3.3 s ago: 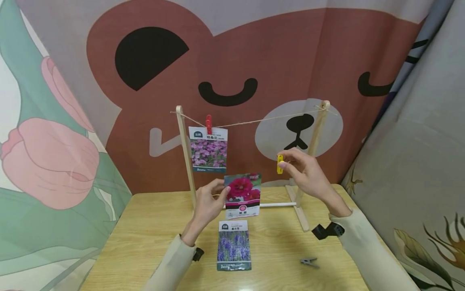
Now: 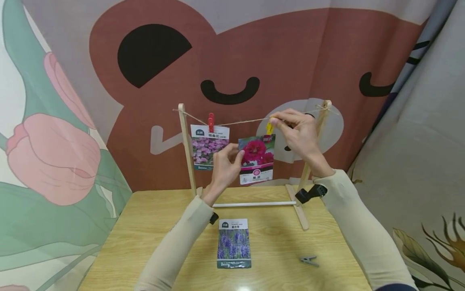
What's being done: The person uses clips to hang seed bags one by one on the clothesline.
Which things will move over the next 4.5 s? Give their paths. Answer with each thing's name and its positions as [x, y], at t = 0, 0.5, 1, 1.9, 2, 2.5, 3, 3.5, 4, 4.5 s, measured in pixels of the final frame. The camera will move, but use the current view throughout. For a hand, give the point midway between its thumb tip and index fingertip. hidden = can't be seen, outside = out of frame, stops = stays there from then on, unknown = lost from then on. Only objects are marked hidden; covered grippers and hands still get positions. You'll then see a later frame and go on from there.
red flower seed packet: [256, 159] [258, 156] [256, 153] [256, 148] stops
yellow clip: [270, 127] [268, 124] [265, 121] [262, 115] [262, 115] [260, 116] [259, 117] stops
left hand: [246, 150] [247, 147] [245, 143] [245, 138] [245, 138] [245, 137] stops
right hand: [272, 118] [270, 115] [267, 112] [263, 107] [263, 107] [261, 107] [260, 109] [257, 111] stops

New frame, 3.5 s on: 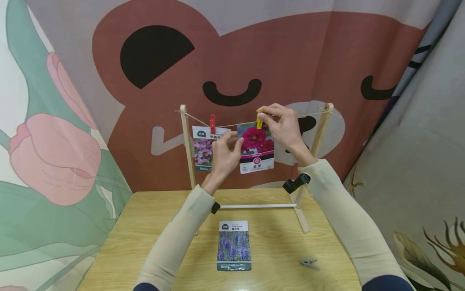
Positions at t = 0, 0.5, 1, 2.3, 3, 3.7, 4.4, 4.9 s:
left hand: [245, 137] [245, 136] [245, 136] [247, 141] [245, 144] [238, 150] [232, 164] [228, 176]
right hand: [259, 113] [259, 114] [259, 114] [260, 118] [264, 124] [274, 143] [280, 168] [288, 186]

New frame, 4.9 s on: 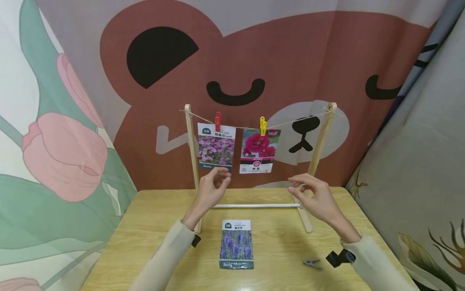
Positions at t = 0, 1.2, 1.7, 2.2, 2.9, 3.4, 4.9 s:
left hand: [231, 175] [230, 194] [230, 201] [231, 207] [234, 217] [233, 222] [232, 230]
right hand: [291, 186] [303, 214] [305, 224] [307, 233] [311, 248] [311, 258] [318, 260]

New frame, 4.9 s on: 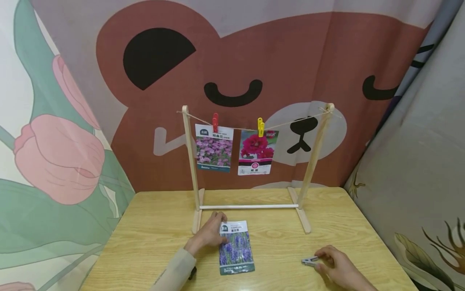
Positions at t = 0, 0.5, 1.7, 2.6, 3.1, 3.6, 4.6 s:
lavender seed packet: [235, 247] [237, 246] [239, 240] [249, 230] [256, 221] [263, 218] [278, 205]
gray clip: [311, 261] [311, 257] [311, 241] [316, 227] [319, 217] [318, 211] [322, 186]
left hand: [231, 232] [228, 222] [231, 217] [239, 208] [245, 202] [252, 199] [268, 186]
right hand: [317, 261] [315, 255] [315, 239] [320, 223] [324, 213] [323, 208] [328, 185]

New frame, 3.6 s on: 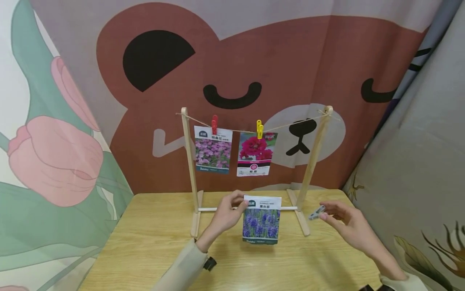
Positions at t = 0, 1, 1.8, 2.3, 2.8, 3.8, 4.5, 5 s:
lavender seed packet: [262, 220] [277, 207] [279, 194] [284, 185] [285, 176] [290, 164] [292, 159] [294, 153]
gray clip: [317, 213] [320, 188] [316, 169] [316, 157] [316, 146] [310, 133] [306, 124] [304, 122]
left hand: [251, 201] [267, 188] [269, 176] [273, 168] [274, 159] [280, 147] [281, 140] [283, 136]
right hand: [322, 210] [327, 187] [322, 167] [322, 155] [322, 142] [317, 129] [312, 120] [310, 115]

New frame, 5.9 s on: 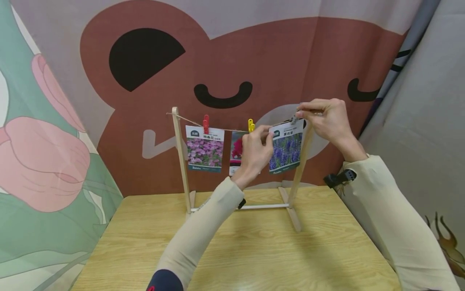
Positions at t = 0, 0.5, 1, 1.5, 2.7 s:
right hand: [300, 110] [296, 110] [294, 112] [292, 114] [293, 120]

